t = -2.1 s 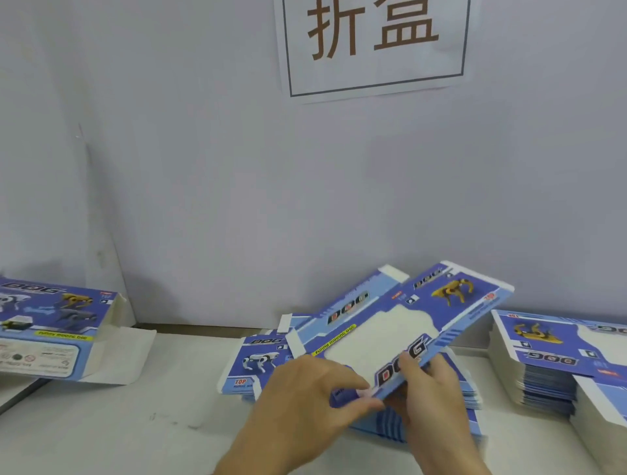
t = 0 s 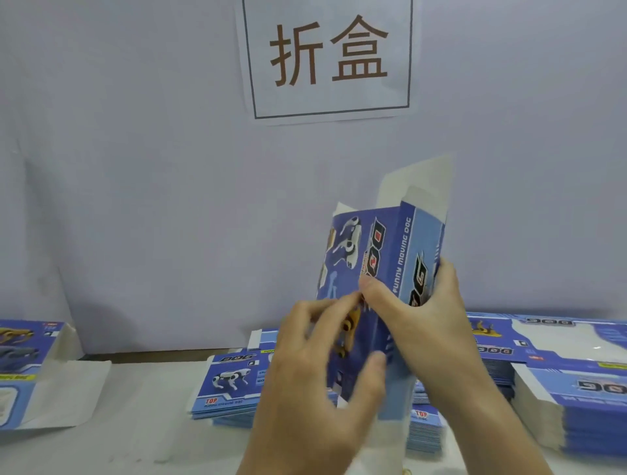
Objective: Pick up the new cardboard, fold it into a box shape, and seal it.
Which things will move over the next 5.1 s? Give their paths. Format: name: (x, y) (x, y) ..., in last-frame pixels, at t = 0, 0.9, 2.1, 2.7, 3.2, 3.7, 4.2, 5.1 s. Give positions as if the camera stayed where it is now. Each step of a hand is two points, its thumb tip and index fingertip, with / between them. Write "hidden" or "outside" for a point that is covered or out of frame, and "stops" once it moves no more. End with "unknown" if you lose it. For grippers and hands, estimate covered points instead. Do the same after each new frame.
blue robot-dog toy box: (377, 299) (319, 385) (318, 389) (317, 386) (312, 386) (312, 387) (322, 389) (319, 387)
left hand: (390, 352)/(372, 296) (321, 330)/(279, 264) (242, 295)/(260, 283) (284, 323)/(285, 303) (289, 308)/(277, 300) (280, 320)/(279, 300) (310, 321)/(300, 310) (285, 324)/(289, 310)
right hand: (363, 277)/(400, 250) (339, 313)/(363, 245) (377, 288)/(347, 293) (350, 322)/(336, 300) (344, 295)/(337, 288) (344, 312)/(338, 304) (355, 320)/(357, 317) (349, 318)/(344, 309)

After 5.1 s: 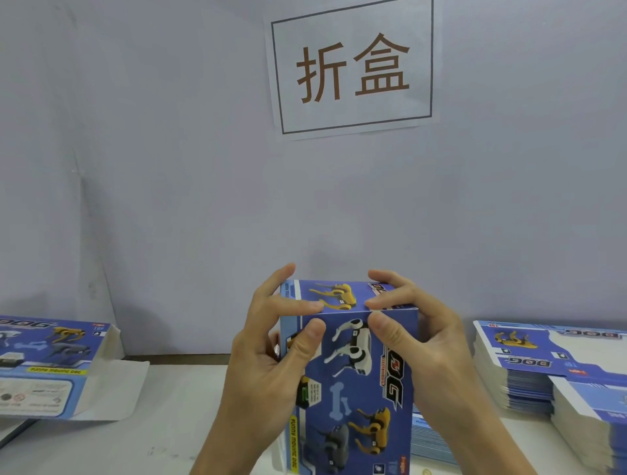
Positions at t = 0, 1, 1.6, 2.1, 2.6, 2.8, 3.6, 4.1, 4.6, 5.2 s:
blue robot-dog toy box: (350, 384) (380, 298) (332, 389) (344, 423) (345, 424) (343, 419) (340, 414) (372, 378) (330, 335) hidden
blue robot-dog toy box: hidden (243, 385) (243, 385) (243, 385) (243, 385) (243, 385) (243, 385) (243, 385) (243, 385) (338, 373)
left hand: (316, 324)/(320, 310) (354, 341)/(314, 311) (303, 322)/(297, 300) (302, 342)/(300, 324) (313, 328)/(312, 340) (307, 344)/(308, 326) (305, 340)/(311, 333) (342, 435)/(324, 341) (239, 354)/(275, 324) (309, 399)/(309, 357)
right hand: (377, 319)/(372, 310) (403, 293)/(456, 257) (341, 333)/(340, 295) (363, 339)/(368, 313) (370, 330)/(351, 342) (363, 348)/(352, 343) (365, 332)/(357, 331) (467, 303)/(446, 293) (460, 342)/(435, 329) (441, 346)/(431, 333)

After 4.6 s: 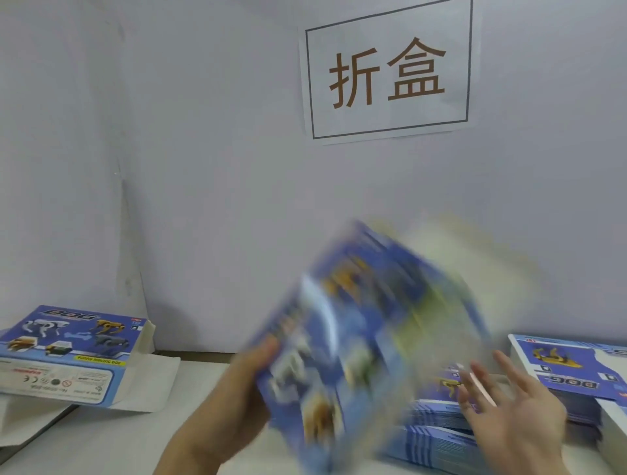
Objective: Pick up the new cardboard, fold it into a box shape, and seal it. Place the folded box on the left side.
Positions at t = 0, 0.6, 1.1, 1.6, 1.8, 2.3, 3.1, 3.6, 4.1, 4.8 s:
blue robot-dog toy box: (441, 384) (365, 381) (349, 339) (396, 341) (398, 345) (392, 351) (436, 310) (394, 326) (371, 341) (435, 289)
left hand: (279, 357)/(310, 329) (335, 406)/(336, 363) (323, 378)/(326, 366) (375, 423)/(369, 390) (382, 369)/(370, 367) (377, 380)/(381, 376) (419, 357)/(426, 344) (329, 319)/(313, 286) (391, 322)/(349, 290) (418, 336)/(421, 281)
right hand: (498, 356)/(470, 342) (476, 360)/(465, 345) (402, 355)/(384, 367) (407, 331)/(414, 326) (409, 347)/(409, 339) (400, 361)/(395, 353) (444, 315)/(437, 319) (442, 316)/(441, 271) (391, 312)/(391, 278) (404, 313)/(394, 250)

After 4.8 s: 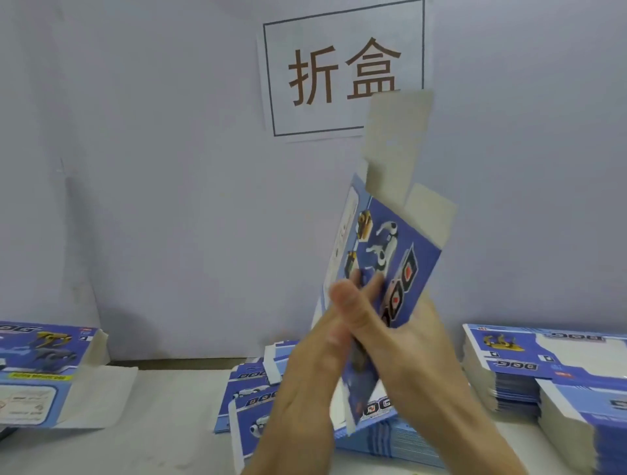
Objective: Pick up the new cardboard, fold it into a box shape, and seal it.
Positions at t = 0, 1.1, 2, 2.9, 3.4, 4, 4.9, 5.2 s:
blue robot-dog toy box: (380, 284) (326, 378) (342, 404) (342, 393) (341, 396) (346, 398) (241, 311) (376, 279)
left hand: (359, 331)/(369, 277) (301, 301)/(234, 253) (270, 305)/(241, 248) (285, 309)/(297, 304) (302, 319)/(312, 307) (325, 356)/(326, 318) (156, 320)/(175, 328) (326, 334)/(311, 300)
right hand: (338, 309)/(344, 247) (314, 338)/(374, 239) (380, 305)/(359, 252) (366, 295)/(352, 297) (371, 316)/(356, 317) (363, 329)/(356, 326) (268, 370)/(272, 383) (387, 290)/(410, 282)

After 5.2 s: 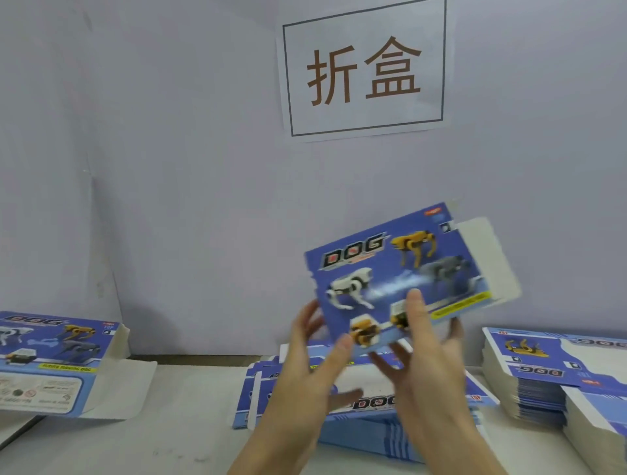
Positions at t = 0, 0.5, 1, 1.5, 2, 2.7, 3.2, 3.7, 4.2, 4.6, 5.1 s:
blue robot-dog toy box: (397, 279) (343, 383) (352, 410) (350, 419) (356, 414) (345, 412) (349, 416) (344, 413) (354, 345) (178, 245) hidden
left hand: (347, 334)/(330, 299) (313, 316)/(296, 279) (288, 307)/(315, 330) (287, 313)/(306, 315) (317, 332)/(322, 329) (321, 333)/(322, 325) (311, 344)/(315, 325) (306, 335)/(315, 331) (303, 364)/(303, 324) (160, 304)/(195, 288) (330, 413)/(326, 379)
right hand: (409, 291)/(431, 284) (364, 327)/(366, 297) (381, 305)/(355, 303) (390, 322)/(370, 323) (383, 328)/(365, 327) (375, 331)/(357, 330) (370, 345)/(365, 333) (369, 325)/(360, 332) (489, 324)/(470, 308) (461, 352)/(446, 342) (443, 357)/(429, 345)

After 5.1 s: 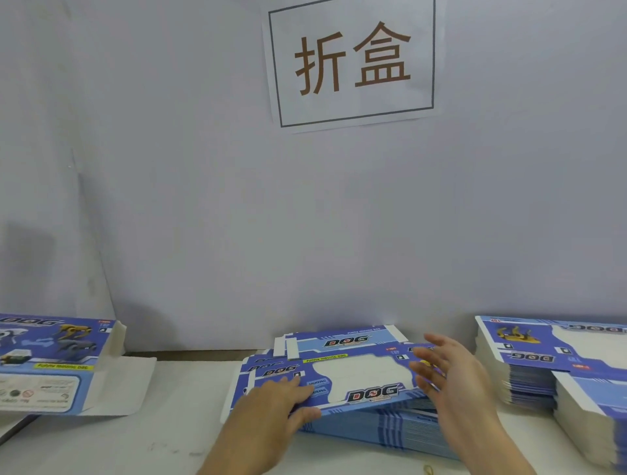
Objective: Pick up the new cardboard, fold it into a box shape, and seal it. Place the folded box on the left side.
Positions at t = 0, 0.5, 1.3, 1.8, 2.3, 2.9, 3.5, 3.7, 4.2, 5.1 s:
blue robot-dog toy box: (353, 374) (346, 329) (368, 316) (359, 334) (279, 285) (400, 295) (329, 370) (351, 385) (335, 390) (331, 391)
left hand: (324, 404)/(320, 370) (303, 389)/(303, 375) (288, 310)/(287, 284) (374, 351)/(341, 300) (301, 293)/(235, 277) (372, 346)/(363, 285) (325, 310)/(298, 272) (345, 325)/(303, 286) (332, 312)/(308, 297) (286, 303)/(284, 291)
right hand: (435, 346)/(421, 334) (390, 338)/(378, 362) (399, 295)/(401, 269) (372, 302)/(380, 263) (296, 300)/(313, 255) (383, 278)/(424, 257) (366, 310)/(397, 228) (373, 309)/(409, 232) (361, 286)/(350, 268) (389, 294)/(364, 287)

